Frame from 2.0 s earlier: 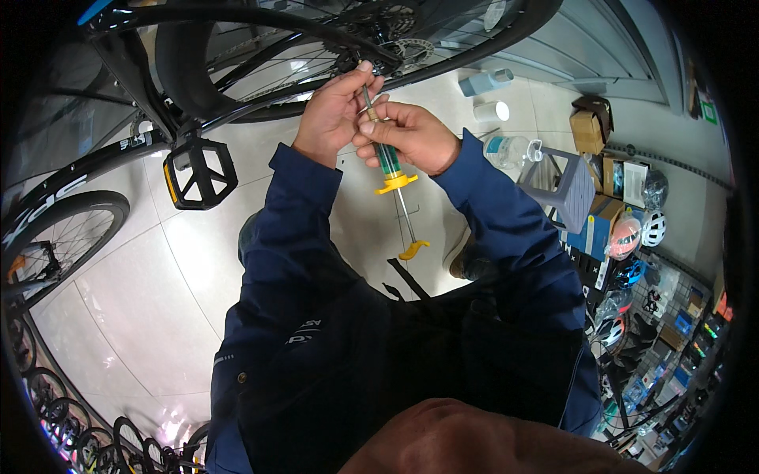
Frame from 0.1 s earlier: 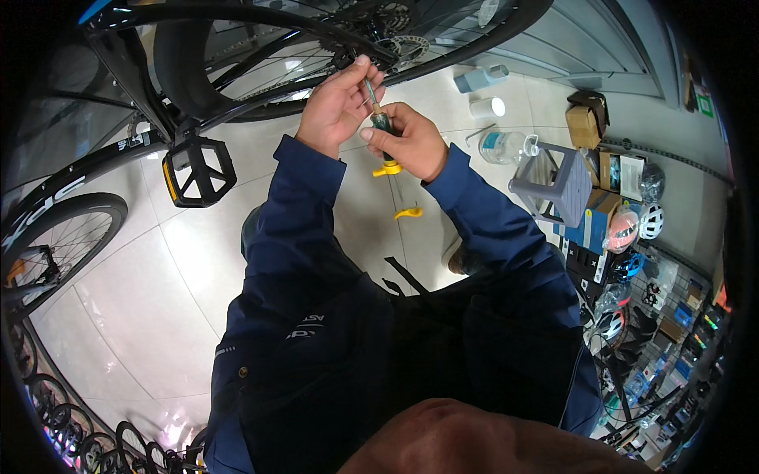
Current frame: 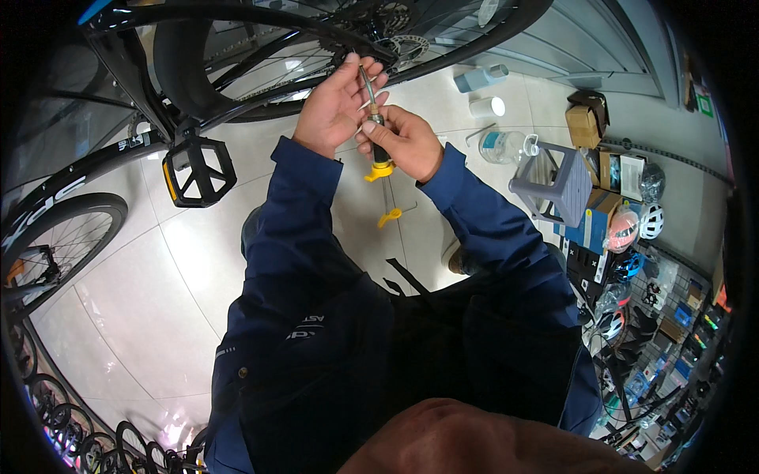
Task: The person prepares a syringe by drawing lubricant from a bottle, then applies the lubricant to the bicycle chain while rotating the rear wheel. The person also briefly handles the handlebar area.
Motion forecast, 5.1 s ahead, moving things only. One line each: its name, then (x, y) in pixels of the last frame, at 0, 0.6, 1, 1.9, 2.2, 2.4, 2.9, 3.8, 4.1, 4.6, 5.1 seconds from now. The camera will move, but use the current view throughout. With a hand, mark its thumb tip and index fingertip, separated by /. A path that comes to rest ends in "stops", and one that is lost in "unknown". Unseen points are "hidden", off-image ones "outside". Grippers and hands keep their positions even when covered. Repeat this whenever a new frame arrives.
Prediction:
green syringe with yellow handles: (379, 154) (382, 159) (380, 154) (390, 148) (390, 146) (390, 144) (397, 145) stops
left hand: (355, 60)/(371, 62) (350, 62)/(372, 63) (350, 59)/(370, 61) (351, 58)/(368, 61) (352, 57)/(367, 61) (347, 65)/(369, 66) (365, 90)/(380, 85) stops
right hand: (366, 124)/(360, 122) (367, 121)/(356, 128) (370, 119)/(359, 124) (367, 131)/(366, 136) (370, 134)/(364, 132) (373, 136)/(365, 130) (398, 175)/(395, 160) (397, 175)/(392, 191) (397, 176)/(395, 193) (396, 176)/(396, 195) (398, 179)/(389, 191)

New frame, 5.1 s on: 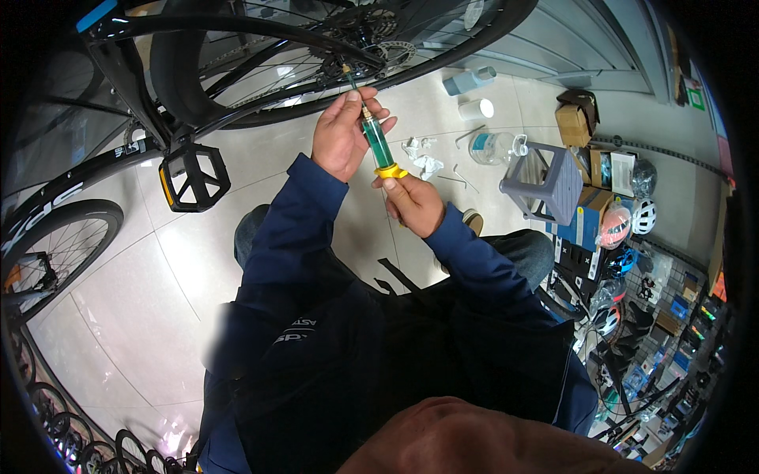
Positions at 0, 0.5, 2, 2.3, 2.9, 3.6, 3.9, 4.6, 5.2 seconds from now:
green syringe with yellow handles: (383, 154) (386, 157) (387, 151) (387, 150) (388, 149) (384, 152) (383, 151) (411, 73) (391, 147)
left hand: (351, 94)/(373, 93) (378, 109)/(390, 111) (391, 123)/(400, 154) (392, 121)/(400, 150) (392, 121)/(401, 151) (343, 88)/(368, 87) (344, 84)/(362, 83) stops
right hand: (388, 182)/(380, 194) (397, 179)/(376, 191) (400, 181)/(396, 206) (400, 179)/(400, 205) (400, 179)/(402, 207) (389, 181)/(384, 185) (390, 187)/(384, 184) (482, 57)/(450, 49) (418, 184)/(408, 183)

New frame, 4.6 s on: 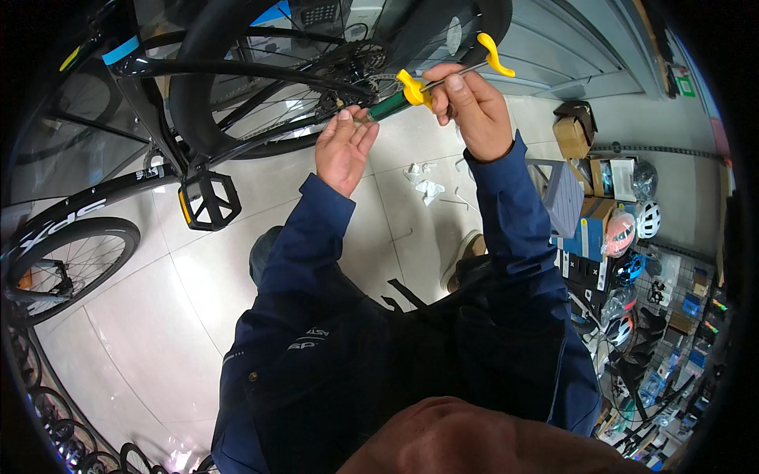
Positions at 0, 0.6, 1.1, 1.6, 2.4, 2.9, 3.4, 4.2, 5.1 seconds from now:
green syringe with yellow handles: (397, 102) (386, 172) (382, 172) (378, 172) (354, 169) (365, 171) (369, 172) (377, 169) (374, 167)
gray plastic stool: (555, 197) (555, 197) (555, 197) (555, 197) (544, 194) (578, 228) (464, 223) (393, 189) (385, 189)
left hand: (343, 113)/(354, 109) (341, 113)/(355, 111) (352, 124)/(362, 122) (356, 145)/(368, 137) (331, 141)/(333, 139) (345, 140)/(350, 135) (351, 135)/(365, 135) (368, 144)/(363, 133) (316, 200)/(309, 193)
right hand: (455, 80)/(427, 77) (412, 205)/(403, 205) (403, 194)/(396, 184) (427, 168)/(422, 168) (546, 218)/(542, 210) (586, 260)/(585, 251) (518, 258)/(504, 252) (441, 185)/(423, 186) (462, 213)/(454, 216)

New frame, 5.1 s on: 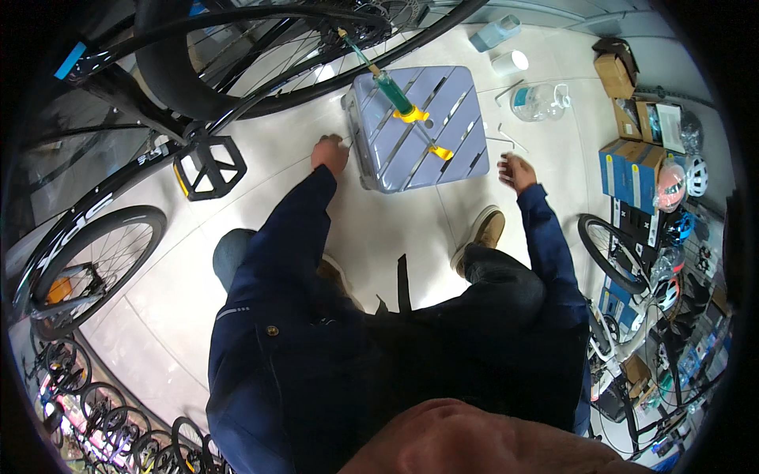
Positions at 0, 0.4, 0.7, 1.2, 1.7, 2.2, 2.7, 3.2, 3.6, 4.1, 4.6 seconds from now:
small hex key: hidden hidden (310, 160) (411, 399) hidden hidden hidden hidden hidden hidden hidden
left hand: (346, 148)/(338, 141) (339, 151)/(333, 150) (316, 175)/(302, 174) (395, 378)/(385, 372) outside outside/(104, 465) unknown
right hand: (508, 152)/(500, 155) (531, 181)/(525, 179) (495, 228)/(495, 211) (429, 372)/(410, 362) unknown

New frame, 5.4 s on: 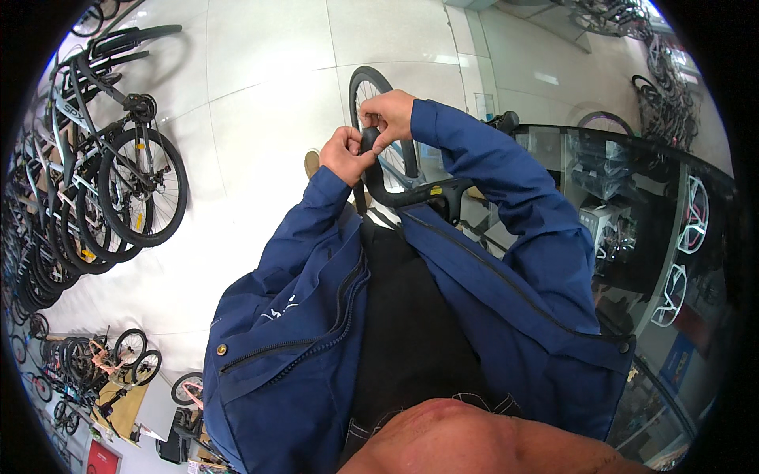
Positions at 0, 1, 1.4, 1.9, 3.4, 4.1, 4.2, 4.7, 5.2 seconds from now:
black rubber brake lever hood: (369, 139) (367, 142) (370, 138) (368, 137) (367, 136) (378, 160) (379, 163) (377, 168) (374, 161)
left hand: (376, 153)/(358, 145) (383, 156)/(362, 143) (383, 150)/(362, 142) (373, 147)/(354, 143) (372, 144)/(357, 147) (369, 167)/(367, 152) (368, 169)/(367, 153) (358, 171)/(361, 169) (355, 163)/(352, 164)
right hand: (377, 154)/(371, 125) (388, 151)/(372, 127) (383, 146)/(380, 126) (370, 139)/(372, 137) (370, 143)/(363, 129) (383, 165)/(381, 149) (384, 166)/(383, 152) (374, 170)/(380, 167) (373, 164)/(380, 163)

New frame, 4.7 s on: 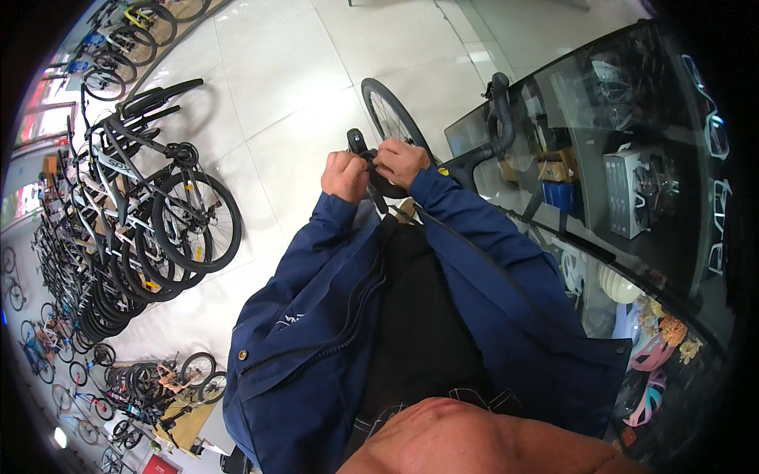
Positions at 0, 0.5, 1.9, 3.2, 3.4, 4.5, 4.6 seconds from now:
left hand: (363, 170)/(363, 167) (360, 163)/(355, 165) (345, 152)/(344, 144) (354, 145)/(351, 134) (355, 147)/(352, 135) (361, 145)/(362, 138) (360, 146)/(362, 138)
right hand: (378, 166)/(381, 161) (376, 160)/(379, 158) (389, 144)/(383, 137) (379, 141)/(377, 137) (379, 142)/(377, 137) (401, 136)/(388, 131) (399, 136)/(388, 131)

